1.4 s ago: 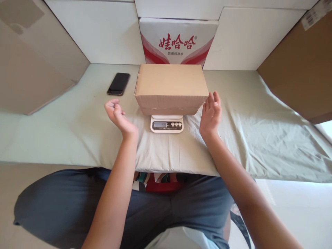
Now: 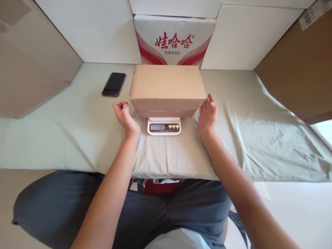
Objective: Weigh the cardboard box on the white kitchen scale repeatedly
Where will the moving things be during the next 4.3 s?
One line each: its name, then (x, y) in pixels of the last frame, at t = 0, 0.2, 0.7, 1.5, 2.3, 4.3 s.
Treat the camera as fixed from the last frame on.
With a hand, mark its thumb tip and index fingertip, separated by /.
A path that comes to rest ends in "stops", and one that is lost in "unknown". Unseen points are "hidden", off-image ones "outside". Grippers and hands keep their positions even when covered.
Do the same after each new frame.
small brown cardboard box: (168, 91) (168, 91) (168, 91) (168, 91) (167, 91) (164, 72)
left hand: (122, 103)/(124, 106) (123, 105)/(126, 105) (126, 102)/(127, 105) (128, 105)/(131, 99) (131, 104)/(134, 100) unknown
right hand: (211, 103)/(207, 92) (211, 102)/(207, 94) (207, 102)/(203, 94) (204, 103)/(198, 93) (203, 104)/(195, 94) (188, 78)/(191, 71)

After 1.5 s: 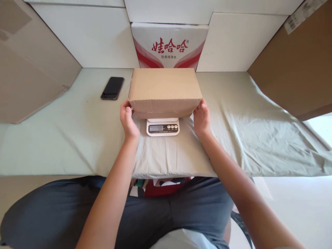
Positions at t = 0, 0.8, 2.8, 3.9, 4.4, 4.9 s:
small brown cardboard box: (164, 93) (165, 93) (161, 75) stops
right hand: (201, 103)/(194, 94) (200, 104)/(191, 95) (184, 80)/(187, 73) (184, 82)/(185, 75) (183, 82)/(182, 74) unknown

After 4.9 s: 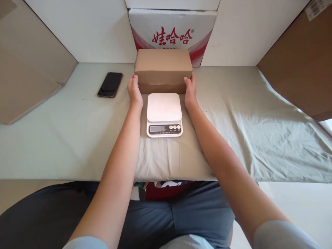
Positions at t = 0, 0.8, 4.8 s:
small brown cardboard box: (163, 70) (155, 65) (165, 89)
left hand: (134, 72)/(139, 78) (111, 75)/(119, 83) (96, 93)/(110, 86)

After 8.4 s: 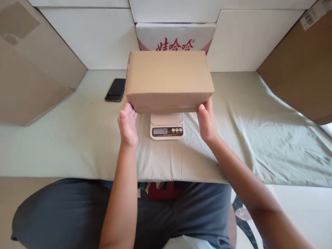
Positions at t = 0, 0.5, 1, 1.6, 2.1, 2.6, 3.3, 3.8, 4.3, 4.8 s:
small brown cardboard box: (169, 82) (169, 92) stops
left hand: (121, 109)/(140, 93) (126, 117)/(142, 101) (126, 117)/(142, 104) (127, 117)/(141, 104) (123, 117)/(129, 100) (120, 117)/(129, 100) (125, 113)/(134, 100) (119, 110)/(132, 99) (112, 114)/(130, 101) (119, 112)/(135, 101)
right hand: (200, 104)/(196, 84) (197, 113)/(197, 93) (198, 114)/(196, 96) (199, 113)/(196, 97) (207, 110)/(204, 94) (209, 107)/(205, 95) (209, 106)/(204, 96) (205, 107)/(200, 98) (203, 107)/(198, 97) (206, 105)/(201, 94)

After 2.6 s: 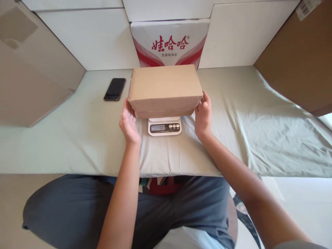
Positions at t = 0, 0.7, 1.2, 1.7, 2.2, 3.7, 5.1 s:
left hand: (118, 114)/(127, 98) (122, 110)/(131, 98) (116, 108)/(129, 97) (111, 112)/(128, 99) (118, 110)/(133, 99) (126, 109)/(137, 99) (129, 109)/(141, 99)
right hand: (204, 102)/(201, 90) (203, 101)/(199, 91) (201, 102)/(196, 94) (199, 102)/(195, 93) (201, 99)/(197, 90) (204, 100)/(195, 92) (205, 98)/(190, 89)

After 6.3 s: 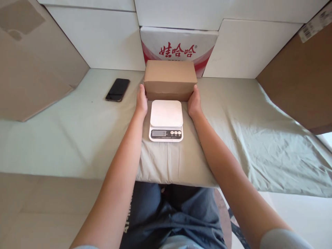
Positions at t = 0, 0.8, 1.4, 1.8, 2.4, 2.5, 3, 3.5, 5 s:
small brown cardboard box: (170, 80) (170, 80) (170, 80) (170, 80) (169, 78) (169, 71) (169, 90) (170, 96) (169, 98)
left hand: (139, 84)/(151, 83) (134, 85)/(143, 82) (134, 86)/(143, 82) (136, 84)/(143, 82) (142, 83)/(150, 81) (139, 82)/(148, 78) (130, 113)/(139, 98) (133, 118)/(142, 104) (118, 116)/(121, 102)
right hand: (199, 83)/(189, 81) (197, 87)/(194, 81) (196, 87)/(193, 81) (195, 87)/(190, 82) (192, 85)/(188, 78) (194, 81)/(191, 71) (197, 117)/(195, 96) (197, 119)/(198, 99) (212, 107)/(209, 101)

